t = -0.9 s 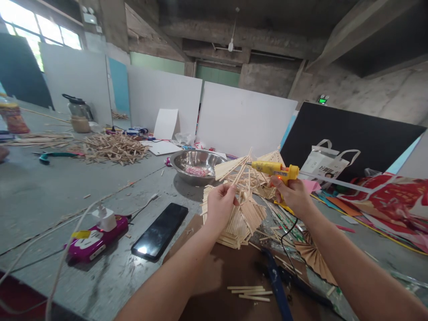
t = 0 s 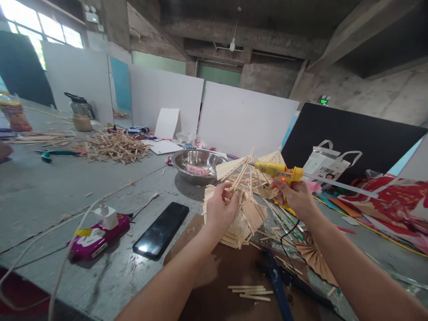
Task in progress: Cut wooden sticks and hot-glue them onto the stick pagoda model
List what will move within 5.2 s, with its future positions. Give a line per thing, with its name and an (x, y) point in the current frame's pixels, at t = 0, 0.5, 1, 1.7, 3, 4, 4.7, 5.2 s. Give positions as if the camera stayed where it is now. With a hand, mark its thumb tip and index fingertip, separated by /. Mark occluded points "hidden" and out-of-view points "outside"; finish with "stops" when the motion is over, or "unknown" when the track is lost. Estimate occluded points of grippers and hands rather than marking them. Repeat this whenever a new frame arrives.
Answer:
yellow hot glue gun: (280, 173) (281, 173) (288, 174) (290, 175) (330, 223) (333, 222) (335, 248) (333, 250)
left hand: (237, 195)/(231, 187) (236, 191)/(235, 187) (243, 176)/(236, 177) (242, 175)/(237, 178) (237, 190)/(235, 188) (239, 189)/(234, 189) (244, 263)/(241, 260) (248, 292)/(243, 281)
right hand: (276, 180)/(274, 190) (275, 179)/(273, 189) (282, 179)/(279, 189) (284, 181)/(280, 191) (331, 229)/(317, 229) (333, 231)/(320, 229) (345, 256)/(325, 249) (344, 257)/(324, 250)

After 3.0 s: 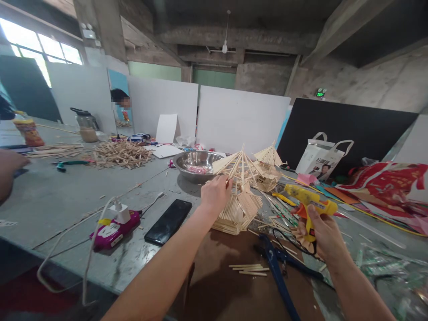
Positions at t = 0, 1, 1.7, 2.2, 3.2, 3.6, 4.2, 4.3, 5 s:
yellow hot glue gun: (309, 202) (311, 201) (318, 225) (316, 226) (361, 235) (356, 232) (357, 231) (356, 230) (349, 232)
long wooden stick: hidden hidden hidden hidden hidden hidden (278, 203) (276, 202) (241, 185)
left hand: (230, 181)/(228, 181) (231, 180)/(228, 181) (240, 244)/(238, 243) (245, 268)/(241, 261) (271, 230)/(272, 229) (277, 231)/(277, 229) (284, 219)/(284, 219) (288, 218)/(287, 218) (237, 200)/(241, 199)
right hand: (309, 206)/(300, 209) (310, 208)/(302, 209) (326, 230)/(311, 227) (324, 231)/(309, 228) (370, 239)/(352, 236) (363, 234)/(346, 233) (364, 234)/(346, 231) (365, 235)/(346, 232) (354, 235)/(343, 233)

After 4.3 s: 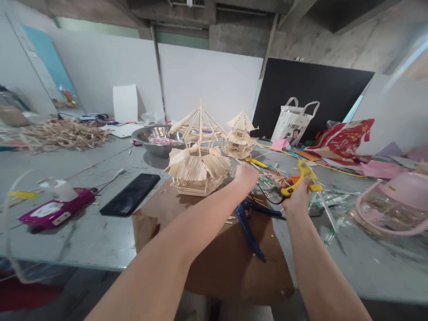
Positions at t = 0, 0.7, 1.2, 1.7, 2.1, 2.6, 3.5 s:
yellow hot glue gun: (305, 175) (300, 178) (298, 177) stops
long wooden stick: (241, 164) (190, 141) (188, 136) stops
left hand: (251, 176)/(251, 177) (186, 158)/(193, 157) (186, 154)/(190, 152) (187, 152)/(192, 149) (187, 151)/(192, 147) stops
right hand: (311, 176)/(298, 178) (304, 179)/(295, 180) (301, 178)/(291, 181) stops

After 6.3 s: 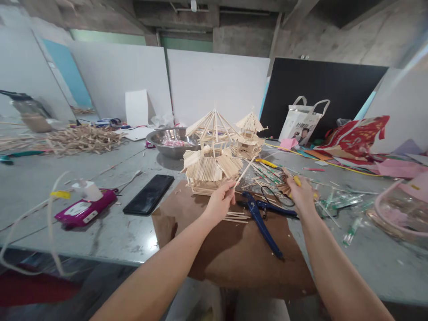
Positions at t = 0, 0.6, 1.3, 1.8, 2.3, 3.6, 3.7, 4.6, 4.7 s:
blue-handled cutters: (254, 207) (258, 210) (261, 191) (260, 195) (258, 196) (255, 199) stops
long wooden stick: (243, 173) (243, 171) (249, 175) (253, 180) stops
left hand: (234, 190)/(238, 184) (229, 190)/(235, 183) (234, 193)/(240, 186) (238, 196)/(245, 193) (239, 197)/(239, 205) (239, 196)/(241, 203) stops
right hand: (285, 179)/(287, 177) (264, 224)/(260, 210) (265, 202)/(259, 184) (262, 205)/(255, 187) (263, 207)/(254, 190) (256, 207)/(252, 198) stops

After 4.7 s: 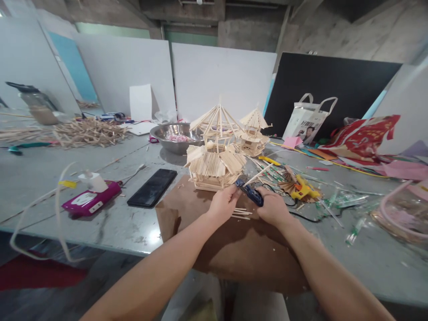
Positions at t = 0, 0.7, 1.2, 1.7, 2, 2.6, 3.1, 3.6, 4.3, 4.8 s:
long wooden stick: (255, 177) (255, 177) (257, 178) (257, 177) (257, 178) (257, 178) (257, 178) (256, 178) (258, 179) (263, 186)
right hand: (256, 203)/(253, 195) (254, 204)/(253, 198) (253, 204)/(252, 194) (255, 205)/(254, 197) (254, 203)/(252, 193) (254, 204)/(254, 198) (254, 203)/(252, 192) (254, 205)/(254, 199) (253, 203)/(250, 188) (259, 208)/(248, 187)

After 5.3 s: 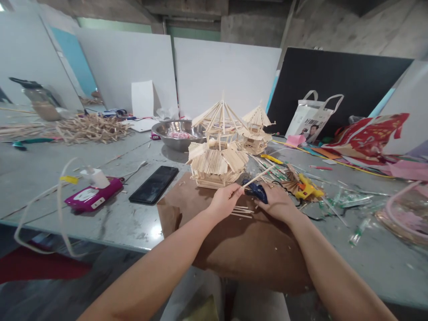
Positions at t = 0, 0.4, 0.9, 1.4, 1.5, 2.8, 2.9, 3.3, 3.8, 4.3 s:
long wooden stick: (256, 177) (254, 185) (250, 192) (247, 197) (247, 198) (245, 198) (245, 198) (245, 198) (249, 200) (266, 180)
left hand: (243, 190)/(243, 198) (242, 192)/(237, 198) (245, 196)/(238, 201) (244, 198)/(237, 202) (244, 198)/(237, 202) (242, 198)/(236, 202) (242, 198)/(236, 202) (242, 198)/(236, 202) (248, 201)/(242, 208) (244, 191)/(241, 196)
right hand: (257, 200)/(259, 185) (257, 194)/(259, 193) (252, 194)/(251, 191) (250, 197)/(253, 200) (250, 198)/(254, 200) (250, 198)/(254, 203) (250, 198)/(255, 203) (250, 198)/(255, 202) (252, 201)/(257, 209) (266, 183)/(263, 188)

